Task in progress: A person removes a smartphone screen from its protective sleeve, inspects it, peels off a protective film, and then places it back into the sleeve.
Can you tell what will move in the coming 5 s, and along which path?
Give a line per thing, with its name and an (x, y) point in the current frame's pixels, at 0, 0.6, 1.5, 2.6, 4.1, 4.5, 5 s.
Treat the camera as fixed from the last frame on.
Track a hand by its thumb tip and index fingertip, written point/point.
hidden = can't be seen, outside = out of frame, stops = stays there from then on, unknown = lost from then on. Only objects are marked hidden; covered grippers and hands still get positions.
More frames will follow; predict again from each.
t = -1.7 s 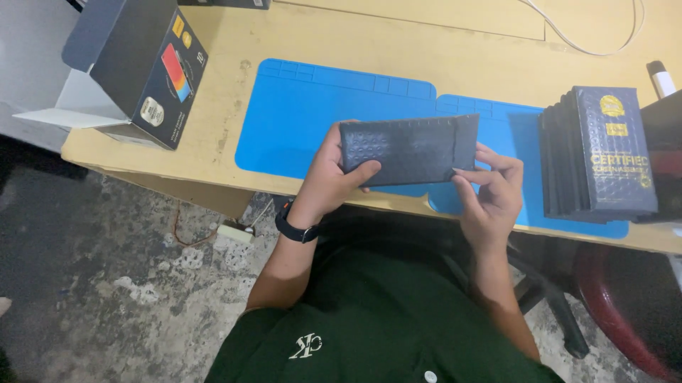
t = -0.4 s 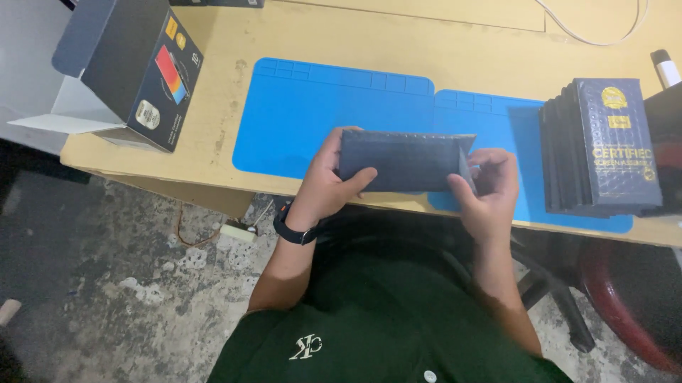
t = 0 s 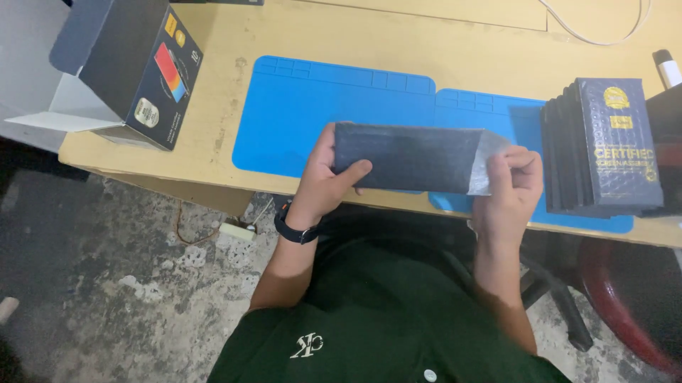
navy bubble-wrap sleeve with gold print: (409, 159) (398, 146) (416, 157) (285, 155) (337, 137) (331, 132) (331, 132)
smartphone screen with orange flex cable: hidden hidden hidden (452, 160) (448, 166) (445, 193) (422, 122)
left hand: (367, 159)/(360, 126) (365, 154)/(358, 123) (399, 182)/(359, 99) (273, 170)/(228, 115) (386, 159)/(363, 126) (419, 209)/(439, 179) (403, 153)/(407, 135)
right hand: (496, 156)/(504, 171) (446, 189)/(442, 167) (464, 166)/(459, 159) (499, 157)/(509, 176) (503, 162)/(508, 179) (499, 167)/(499, 181) (434, 159)/(445, 144)

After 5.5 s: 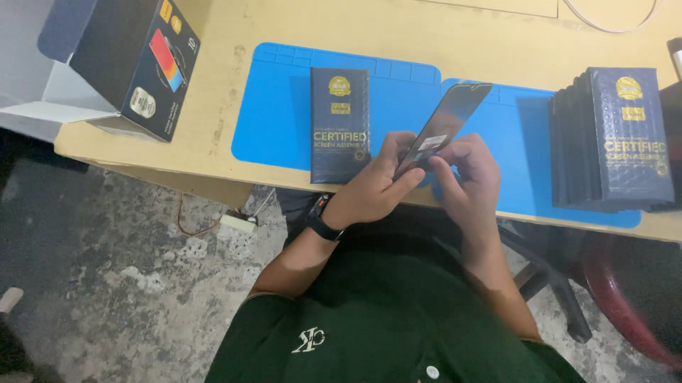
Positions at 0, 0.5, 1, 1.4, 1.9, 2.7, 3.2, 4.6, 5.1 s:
smartphone screen with orange flex cable: (442, 130) (432, 124) (414, 111) (385, 102) (381, 100) (375, 103) (379, 105) (380, 104) (384, 106)
left hand: (418, 171)/(425, 146) (415, 173)/(424, 133) (392, 151)/(406, 119) (388, 154)/(385, 108) (387, 166)/(385, 107) (381, 178)/(379, 98) (379, 160)/(386, 97) (382, 161)/(384, 100) (388, 159)/(390, 100)
right hand: (433, 156)/(439, 157) (429, 178)/(431, 173) (430, 206)/(426, 194) (428, 208)/(420, 203) (429, 205)/(417, 198) (422, 200)/(404, 176) (412, 193)/(395, 173) (418, 190)/(403, 170) (415, 197)/(397, 177)

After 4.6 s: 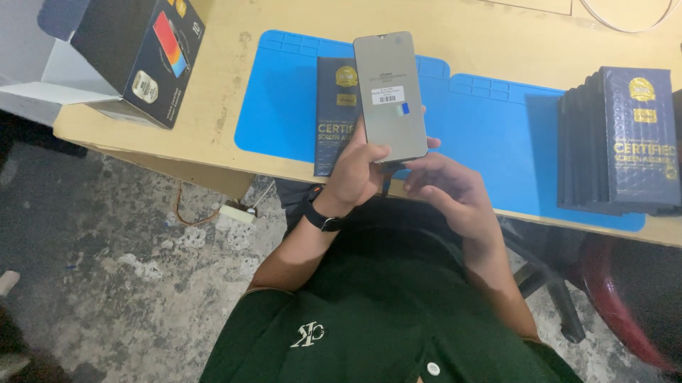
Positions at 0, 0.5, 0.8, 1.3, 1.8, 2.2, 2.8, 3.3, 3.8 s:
smartphone screen with orange flex cable: (390, 98) (395, 100) (403, 101) (404, 103) (401, 102) (395, 97) (405, 97) (408, 100) (419, 105)
left hand: (390, 156)/(394, 93) (396, 154)/(401, 94) (400, 159)/(405, 103) (400, 159)/(405, 104) (400, 157)/(405, 104) (393, 150)/(399, 105) (402, 154)/(410, 115) (396, 148)/(407, 114) (405, 173)/(410, 109)
right hand: (426, 187)/(411, 167) (422, 193)/(405, 173) (420, 206)/(401, 177) (419, 211)/(401, 183) (418, 211)/(398, 183) (416, 229)/(392, 207) (439, 272)/(420, 247) (424, 175)/(424, 155) (418, 170)/(421, 161)

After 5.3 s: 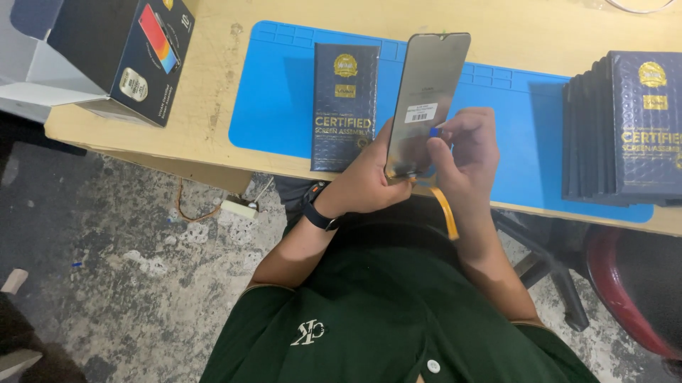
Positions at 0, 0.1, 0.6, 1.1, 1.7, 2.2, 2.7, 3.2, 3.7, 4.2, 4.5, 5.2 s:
smartphone screen with orange flex cable: (425, 104) (428, 106) (430, 108) (419, 97) (431, 103) (398, 89) (396, 83) (394, 93) (396, 94) stops
left hand: (407, 180)/(421, 109) (407, 186)/(423, 112) (420, 173)/(430, 106) (414, 151)/(419, 101) (417, 166)/(428, 115) (390, 141)/(394, 99) (418, 151)/(404, 82) (414, 152)/(395, 89) (408, 145)/(393, 82) (407, 150)/(395, 90) stops
right hand: (432, 134)/(446, 128) (432, 133)/(439, 133) (434, 149)/(444, 145) (434, 139)/(446, 132) (427, 125)/(443, 77) (398, 163)/(439, 93) (380, 166)/(439, 86) (388, 166)/(446, 93) (411, 162)/(448, 108) (431, 159)/(448, 113) (438, 151)/(442, 118) (400, 167)/(441, 106)

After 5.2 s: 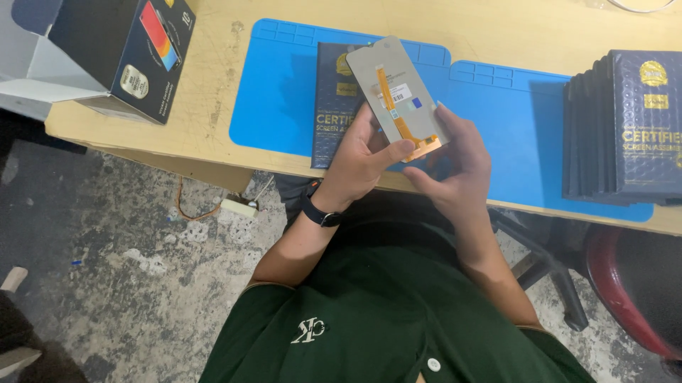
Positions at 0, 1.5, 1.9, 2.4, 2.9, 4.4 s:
smartphone screen with orange flex cable: (397, 99) (421, 124) (437, 142) (443, 159) (446, 161) (458, 108)
left hand: (413, 148)/(400, 93) (407, 181)/(417, 90) (409, 181)/(424, 100) (413, 193)/(439, 120) (414, 192)/(441, 118) (445, 184)/(460, 138)
right hand: (401, 167)/(442, 106) (422, 187)/(422, 191) (446, 160)/(451, 166) (485, 165)/(480, 161) (500, 174)/(470, 128) (460, 115)/(459, 72)

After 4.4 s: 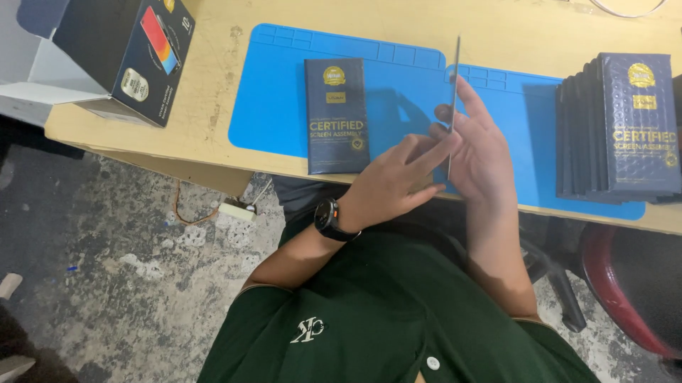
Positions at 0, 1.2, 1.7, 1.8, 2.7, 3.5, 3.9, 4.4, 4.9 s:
smartphone screen with orange flex cable: (454, 111) (431, 134) (417, 162) (414, 166) (406, 175) (406, 168) (444, 129) (492, 117) (498, 116)
left hand: (442, 185)/(456, 140) (437, 201)/(449, 196) (415, 185)/(421, 179) (409, 183)/(412, 175) (374, 159)/(378, 134) (376, 158)/(376, 133) (419, 172)/(412, 130) (423, 177)/(444, 179) (429, 165)/(445, 157)
right hand: (455, 117)/(454, 76) (434, 144)/(438, 85) (420, 181)/(408, 109) (421, 183)/(408, 117) (405, 189)/(391, 120) (401, 187)/(399, 109) (434, 146)/(469, 79) (481, 123)/(508, 87) (499, 130)/(511, 77)

